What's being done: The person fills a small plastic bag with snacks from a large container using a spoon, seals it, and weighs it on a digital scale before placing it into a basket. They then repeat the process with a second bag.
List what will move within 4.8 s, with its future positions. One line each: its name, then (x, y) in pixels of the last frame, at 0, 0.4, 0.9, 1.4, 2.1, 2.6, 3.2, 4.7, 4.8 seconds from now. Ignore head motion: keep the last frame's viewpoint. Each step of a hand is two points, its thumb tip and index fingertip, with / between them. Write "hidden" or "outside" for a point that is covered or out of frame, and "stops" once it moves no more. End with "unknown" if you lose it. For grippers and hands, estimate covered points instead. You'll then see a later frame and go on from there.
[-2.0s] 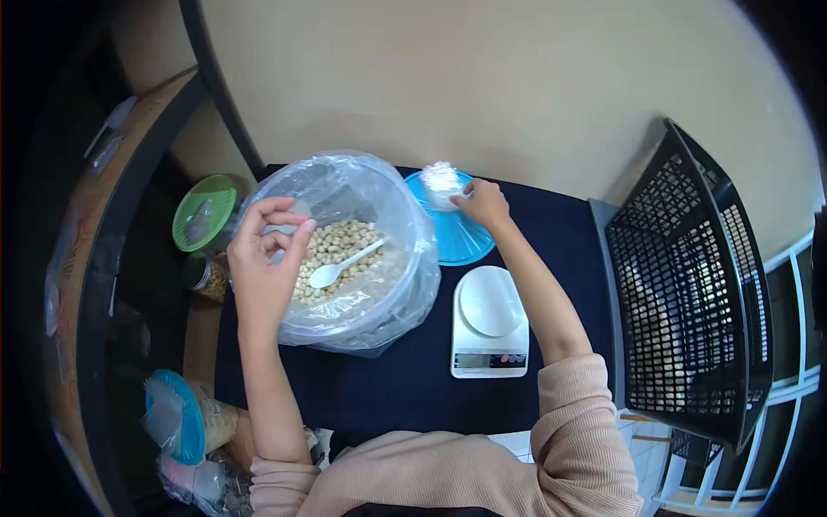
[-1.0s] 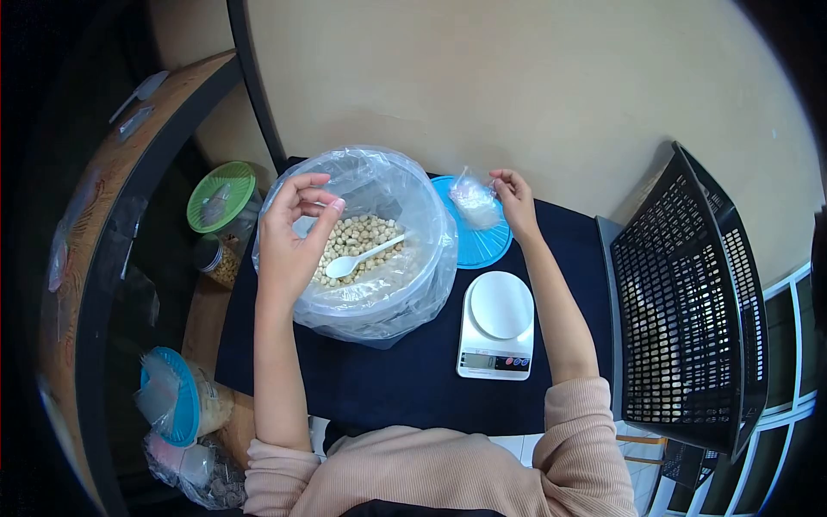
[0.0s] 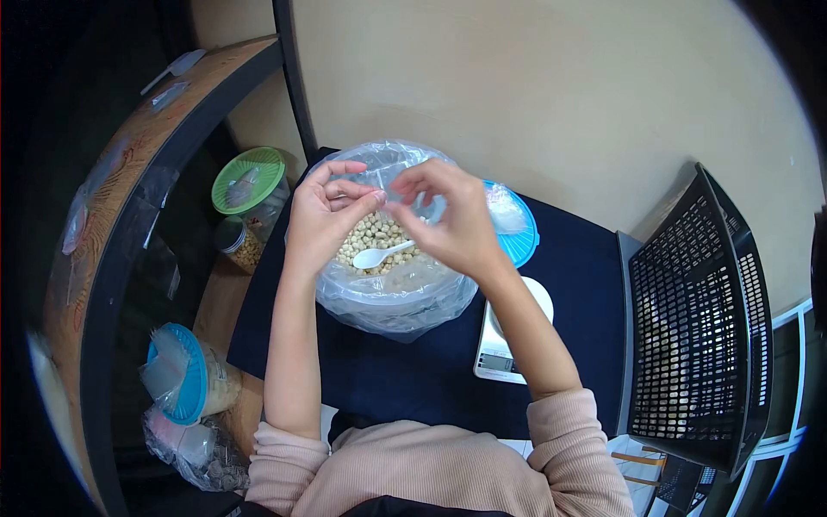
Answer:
small clear zip bag: (377, 194) (379, 194) (380, 197) (383, 202) (383, 202) (391, 210) (382, 211) (353, 186) (352, 185)
left hand: (379, 194)/(364, 169) (384, 193)/(364, 166) (381, 198)/(367, 160) (387, 207)/(370, 168) (374, 204)/(375, 174) (406, 235)/(400, 190) (416, 234)/(397, 191) (384, 198)/(363, 157) (385, 197)/(361, 154)
right hand: (393, 209)/(398, 188) (384, 212)/(391, 194) (385, 201)/(390, 191) (389, 203)/(388, 202) (393, 207)/(402, 208) (412, 202)/(408, 198) (402, 209)/(407, 200) (398, 210)/(401, 209) (401, 209)/(405, 209)

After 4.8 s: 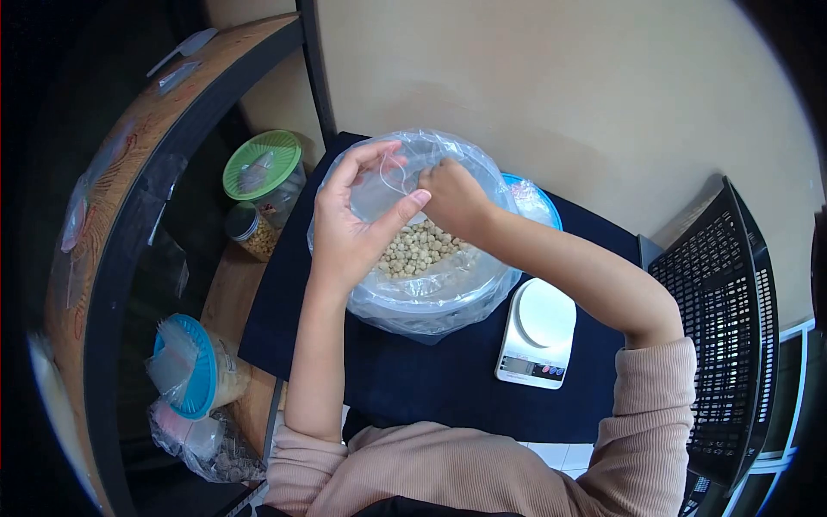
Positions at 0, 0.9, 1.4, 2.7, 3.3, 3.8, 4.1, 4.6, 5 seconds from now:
small clear zip bag: (389, 182) (386, 180) (380, 176) (404, 182) (405, 186) (402, 187) (399, 189) (391, 182) (387, 176)
white plastic spoon: hidden (412, 266) (407, 234) (484, 174) (451, 172) (443, 156) (481, 130) (410, 248) (404, 260)
left hand: (426, 197)/(400, 147) (423, 193)/(394, 141) (419, 190)/(389, 138) (429, 203)/(406, 155) (438, 217)/(417, 167) (436, 210)/(404, 169) (430, 203)/(406, 160) (422, 191)/(402, 151) (419, 185)/(394, 144)
right hand: (431, 204)/(435, 204) (435, 253)/(434, 256) (430, 223)/(431, 222) (531, 154)/(525, 161) (500, 134)/(496, 138) (494, 110)/(476, 110) (528, 95)/(515, 96) (420, 231)/(413, 227) (430, 249)/(416, 252)

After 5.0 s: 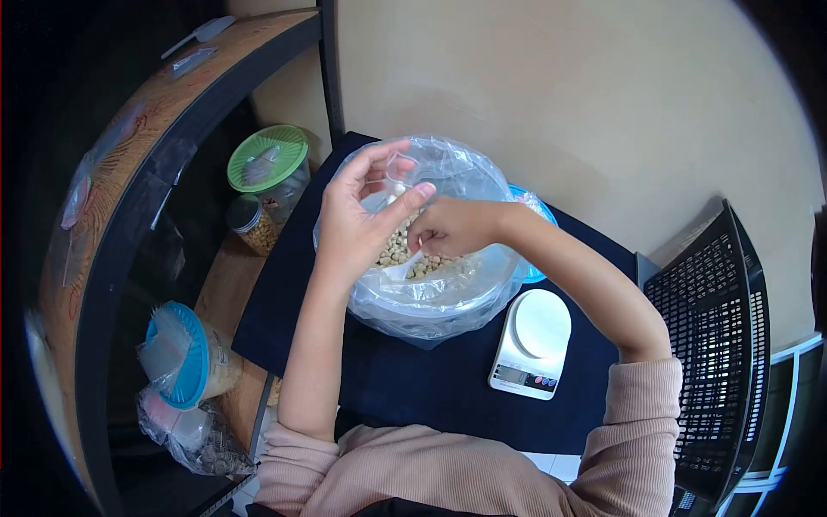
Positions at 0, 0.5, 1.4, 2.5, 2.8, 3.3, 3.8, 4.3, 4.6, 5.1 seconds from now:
small clear zip bag: (399, 180) (393, 183) (412, 199) (412, 192) (428, 185) (433, 200) (436, 196) (436, 195) (458, 203) (580, 287)
white plastic spoon: (407, 264) (464, 206) (462, 153) (426, 257) stops
left hand: (431, 191)/(408, 148) (424, 189)/(404, 147) (444, 217)/(420, 172) (439, 205)/(422, 160) (450, 212)/(435, 160) (451, 234)/(445, 184) (456, 228)/(442, 171) (458, 227)/(444, 170) (457, 243)/(450, 185) (444, 214)/(438, 173)
right hand: (434, 254)/(419, 257) (507, 198)/(494, 197) (513, 120)/(509, 122) (457, 179)/(455, 173) (464, 175)/(463, 168) (473, 184)/(471, 177) (478, 183)/(476, 176) (489, 179)/(489, 174) (506, 182)/(503, 175) (608, 284)/(605, 283)

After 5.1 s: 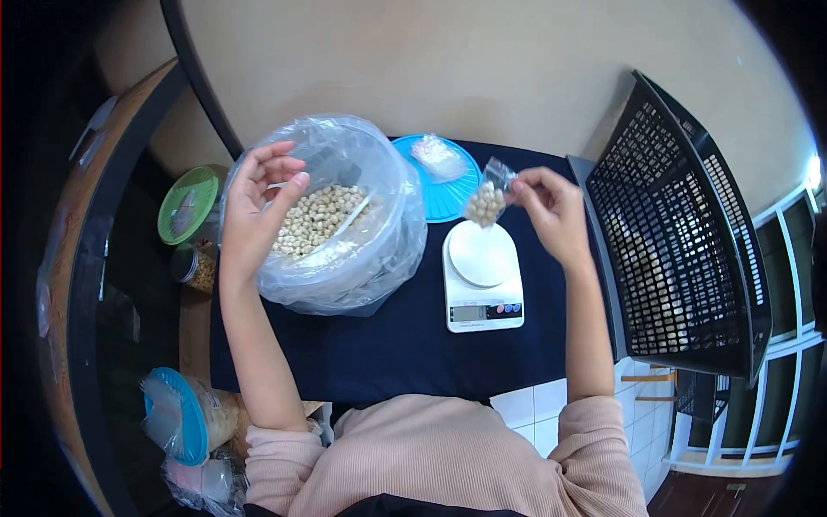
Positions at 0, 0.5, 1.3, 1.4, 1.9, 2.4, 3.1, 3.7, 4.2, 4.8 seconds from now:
small clear zip bag: (488, 198) (493, 249) (490, 250) (490, 250) (493, 202) (284, 169) (257, 178) (247, 176) stops
white plastic spoon: (346, 222) (346, 222) (346, 222) (346, 222) (346, 222) (346, 222) (346, 222) (308, 246) (328, 213) (318, 228)
left hand: (305, 179)/(293, 147) (309, 182)/(297, 152) (305, 179)/(294, 150) (305, 179)/(294, 150) (309, 183)/(295, 152) (320, 190)/(282, 143) (264, 164)/(253, 140) (245, 162)/(245, 139) (252, 166)/(245, 141) (254, 169)/(244, 143)
right hand: (517, 184)/(515, 185) (518, 244)/(520, 239) (525, 241)/(529, 235) (524, 242)/(528, 235) (505, 208)/(509, 207) (278, 151)/(282, 145) (361, 213)/(353, 208) (322, 220)/(318, 217) (337, 209)/(339, 202) (344, 212)/(338, 218)

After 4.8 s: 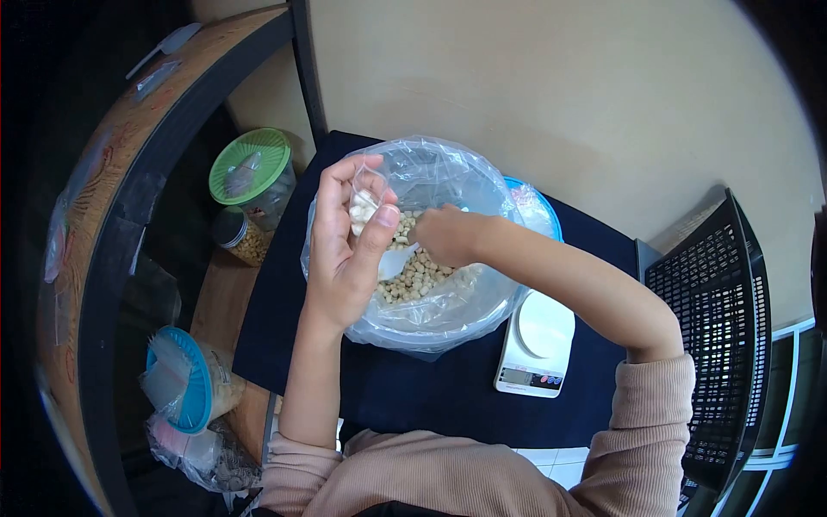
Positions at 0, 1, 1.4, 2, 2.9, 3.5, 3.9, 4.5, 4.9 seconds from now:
small clear zip bag: (367, 203) (370, 203) (379, 210) (362, 202) (358, 199) (356, 199) (343, 198) (381, 208) (380, 205)
white plastic spoon: (403, 256) (457, 177) (454, 157) (432, 225) (401, 228) (397, 249) (402, 227) (462, 154) (462, 191)
left hand: (396, 210)/(380, 162) (411, 204)/(382, 162) (433, 216)/(395, 172) (410, 205)/(370, 165) (394, 198)/(363, 156) (392, 196)/(365, 158) (382, 196)/(343, 155) (432, 211)/(397, 170) (428, 211)/(390, 168)
right hand: (437, 250)/(426, 251) (527, 187)/(504, 175) (547, 165)/(521, 148) (481, 220)/(463, 218) (429, 234)/(423, 228) (429, 245)/(422, 244) (449, 229)/(441, 227) (545, 156)/(527, 151) (527, 200)/(519, 193)

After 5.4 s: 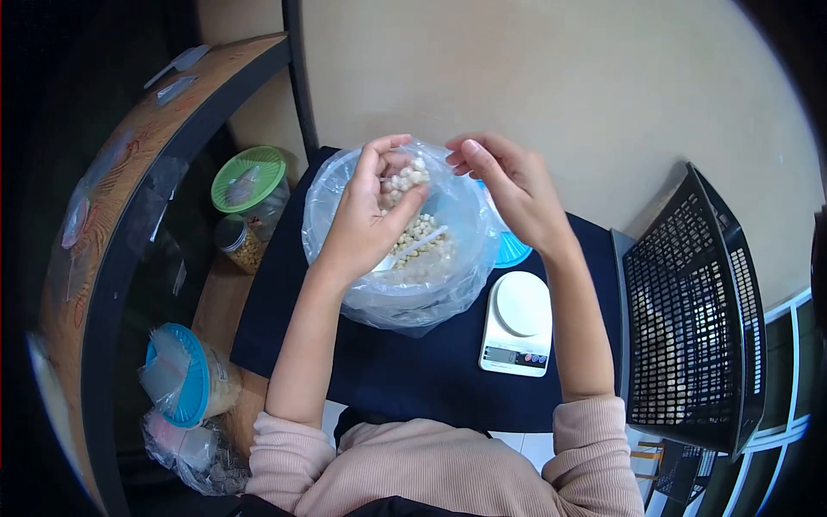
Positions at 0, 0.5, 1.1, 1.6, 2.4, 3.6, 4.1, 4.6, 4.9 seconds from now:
small clear zip bag: (403, 181) (555, 229) (530, 300) (530, 300) (550, 223) (419, 204) (419, 205) (417, 213) (419, 213)
left hand: (418, 191)/(408, 142) (488, 225)/(455, 144) (425, 196)/(423, 171) (421, 197)/(418, 173) (433, 210)/(436, 178) (407, 185)/(403, 185) (406, 186)/(404, 187) (411, 191)/(408, 187) (415, 192)/(414, 189)
right hand: (455, 157)/(450, 161) (584, 208)/(580, 200) (557, 292)/(557, 288) (566, 304)/(567, 301) (568, 202)/(576, 191) (439, 184)/(432, 178) (440, 183)/(434, 181) (428, 195)/(426, 190) (427, 194)/(425, 191)

